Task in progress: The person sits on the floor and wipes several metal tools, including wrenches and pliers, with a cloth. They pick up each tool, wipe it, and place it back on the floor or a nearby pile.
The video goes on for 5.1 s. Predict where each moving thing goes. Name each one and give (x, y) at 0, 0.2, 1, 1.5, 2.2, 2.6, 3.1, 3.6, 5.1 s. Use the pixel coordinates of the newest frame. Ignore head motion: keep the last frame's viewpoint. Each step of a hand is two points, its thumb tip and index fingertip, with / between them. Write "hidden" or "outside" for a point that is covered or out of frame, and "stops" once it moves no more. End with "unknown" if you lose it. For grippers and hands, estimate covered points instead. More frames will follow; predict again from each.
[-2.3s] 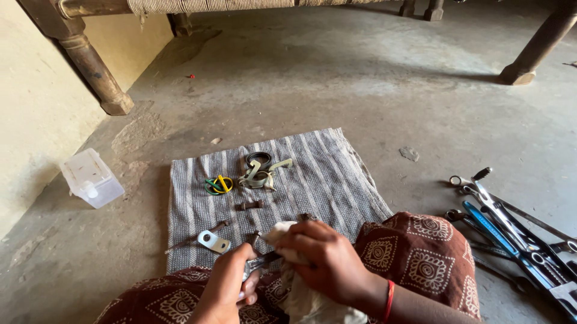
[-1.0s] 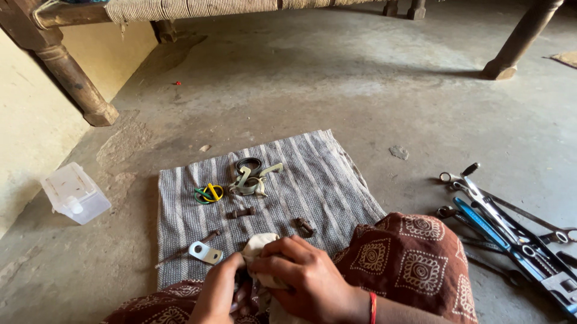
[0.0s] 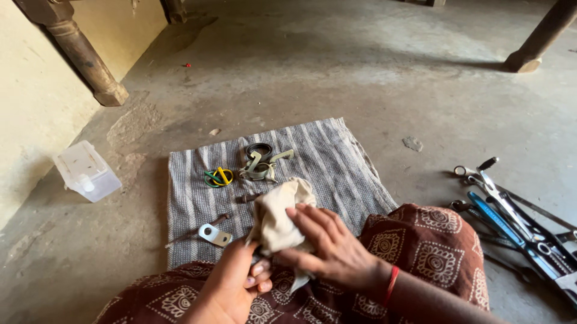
off-white wiping cloth: (282, 221) (296, 227) (287, 157) (277, 156) (256, 68) (247, 149) (282, 145) (276, 133) (268, 152)
open-ended steel wrench: (259, 257) (279, 247) (264, 165) (248, 164) (280, 153) (277, 161) (274, 171) (262, 165) (245, 166)
left hand: (263, 224)/(275, 238) (270, 233)/(279, 243) (260, 151)/(267, 158) (248, 152)/(252, 158) (263, 145)/(273, 155) (248, 152)/(256, 140) (273, 163)/(275, 169) (259, 155)/(265, 159) (239, 156)/(246, 155)
right hand: (296, 256)/(274, 243) (304, 247)/(292, 216) (285, 198)/(269, 139) (281, 169)/(246, 139) (254, 107)/(249, 64) (263, 173)/(241, 142) (293, 161)/(278, 124) (284, 152)/(283, 117) (278, 176)/(266, 166)

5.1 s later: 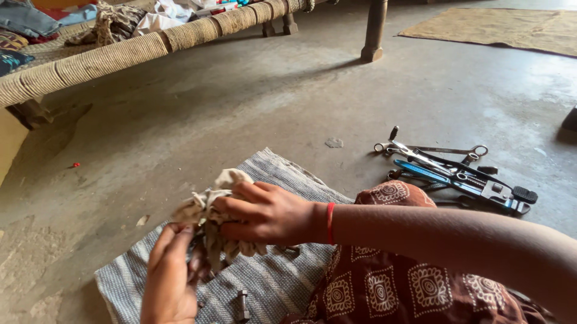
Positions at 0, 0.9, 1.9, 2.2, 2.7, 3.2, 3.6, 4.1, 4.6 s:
off-white wiping cloth: (216, 216) (227, 232) (218, 237) (227, 230) (234, 208) (220, 231) (230, 217) (231, 206) (245, 192)
open-ended steel wrench: (196, 241) (204, 249) (203, 249) (202, 249) (207, 224) (200, 240) (207, 234) (208, 222) (211, 210)
left hand: (185, 234)/(193, 229) (199, 227)/(206, 227) (193, 229)/(205, 226) (196, 227)/(205, 229) (190, 228)/(196, 233) (191, 223)/(207, 220) (199, 218)/(208, 218) (196, 219)/(205, 222) (189, 220)/(198, 219)
right hand: (237, 235)/(220, 231) (240, 242)/(222, 225) (223, 253)/(212, 228) (232, 242)/(223, 220) (243, 225)/(240, 204) (225, 249)/(211, 225) (240, 237)/(226, 220) (243, 221)/(234, 209) (255, 206)/(241, 175)

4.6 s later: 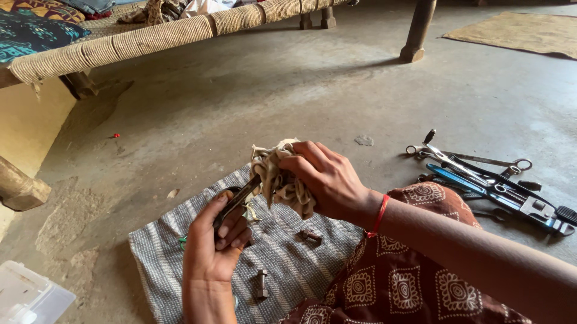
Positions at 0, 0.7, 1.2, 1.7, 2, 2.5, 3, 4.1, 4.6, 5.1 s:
off-white wiping cloth: (281, 178) (289, 191) (301, 223) (325, 205) (315, 191) (283, 239) (273, 230) (258, 231) (259, 213) (273, 215)
open-ended steel wrench: (245, 192) (253, 199) (262, 218) (304, 221) (297, 213) (300, 202) (288, 187) (270, 185) (262, 172) hidden
left hand: (223, 199)/(232, 199) (230, 199)/(240, 201) (248, 217)/(246, 211) (303, 219)/(308, 241) (288, 199)/(305, 230) (252, 188)/(289, 190) (232, 189)/(278, 213) (217, 191)/(266, 207) (223, 181)/(256, 215) (258, 194)/(258, 235)
right hand: (288, 193)/(280, 161) (292, 198)/(280, 175) (304, 225)/(289, 206) (327, 207)/(313, 187) (316, 199)/(309, 174) (278, 259)/(273, 235) (268, 237)/(264, 214) (257, 241)/(245, 217) (250, 229)/(241, 184) (268, 239)/(254, 196)

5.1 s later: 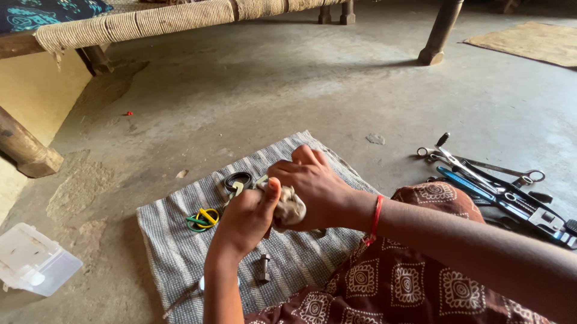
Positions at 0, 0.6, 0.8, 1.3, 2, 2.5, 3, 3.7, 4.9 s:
off-white wiping cloth: (287, 205) (301, 222) (307, 207) (296, 177) (302, 195) (303, 189) (307, 211) (318, 189) (337, 215)
open-ended steel wrench: hidden hidden hidden (288, 186) (292, 194) (292, 194) (297, 188) (303, 188) (297, 193)
left hand: (275, 183)/(271, 224) (291, 182)/(277, 221) (281, 170)/(290, 206) (269, 167)/(297, 189) (287, 169)/(307, 185) (286, 169)/(303, 194) (286, 167)/(301, 202) (314, 196)/(318, 192) (271, 188)/(272, 195)
right hand: (280, 229)/(269, 186) (288, 210)/(276, 185) (296, 193)/(284, 172) (295, 180)/(281, 151) (299, 189)/(285, 165) (310, 201)/(290, 160) (311, 219)/(290, 181) (319, 195)/(298, 153) (327, 200)/(315, 193)

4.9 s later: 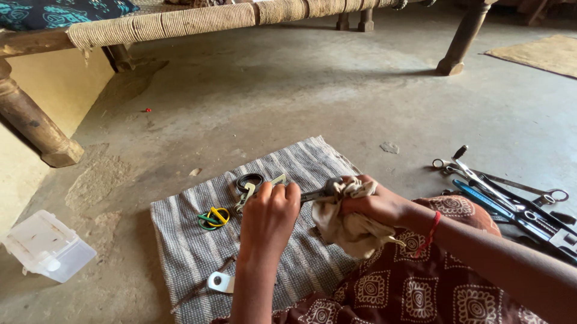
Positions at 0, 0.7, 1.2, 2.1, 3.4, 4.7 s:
off-white wiping cloth: (350, 221) (320, 173) (294, 180) (316, 191) (311, 257) (302, 192)
open-ended steel wrench: (310, 195) (325, 225) (296, 225) (301, 211) (326, 206) (304, 167)
left hand: (285, 190)/(286, 196) (326, 184)/(340, 199) (290, 180)/(305, 183) (276, 169)/(308, 202) (299, 179)/(301, 201) (264, 165)/(295, 181)
right hand: (341, 205)/(328, 197) (306, 191)/(315, 159) (307, 204)/(298, 175) (318, 214)/(316, 178) (320, 265)/(307, 249) (317, 210)/(301, 183)

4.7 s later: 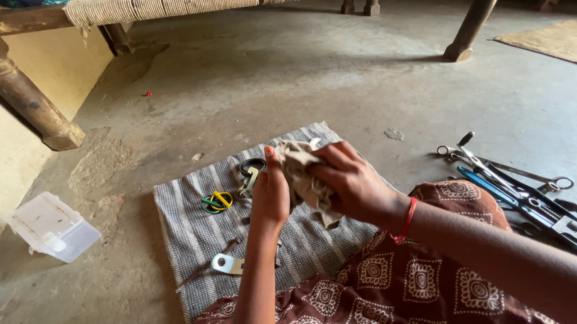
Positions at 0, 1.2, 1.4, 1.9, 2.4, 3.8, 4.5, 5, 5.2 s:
off-white wiping cloth: (307, 178) (299, 189) (299, 187) (297, 166) (296, 157) (267, 168) (243, 132) (249, 143) (252, 146)
open-ended steel wrench: (308, 153) (305, 159) (305, 156) hidden hidden (259, 127) (271, 178) (266, 184) (264, 183)
left hand: (268, 149)/(298, 167) (262, 151)/(293, 178) (266, 150)/(298, 175) (266, 146)/(282, 195) (271, 146)/(283, 196) (238, 145)/(263, 163) (242, 144)/(274, 173) (222, 147)/(264, 146) (220, 143)/(269, 149)
right hand: (321, 197)/(306, 169) (309, 218)/(297, 189) (315, 209)/(300, 185) (318, 185)/(300, 156) (317, 173)/(298, 143) (293, 203)/(271, 173) (259, 151)/(248, 114) (265, 165)/(251, 133) (270, 168)/(251, 137)

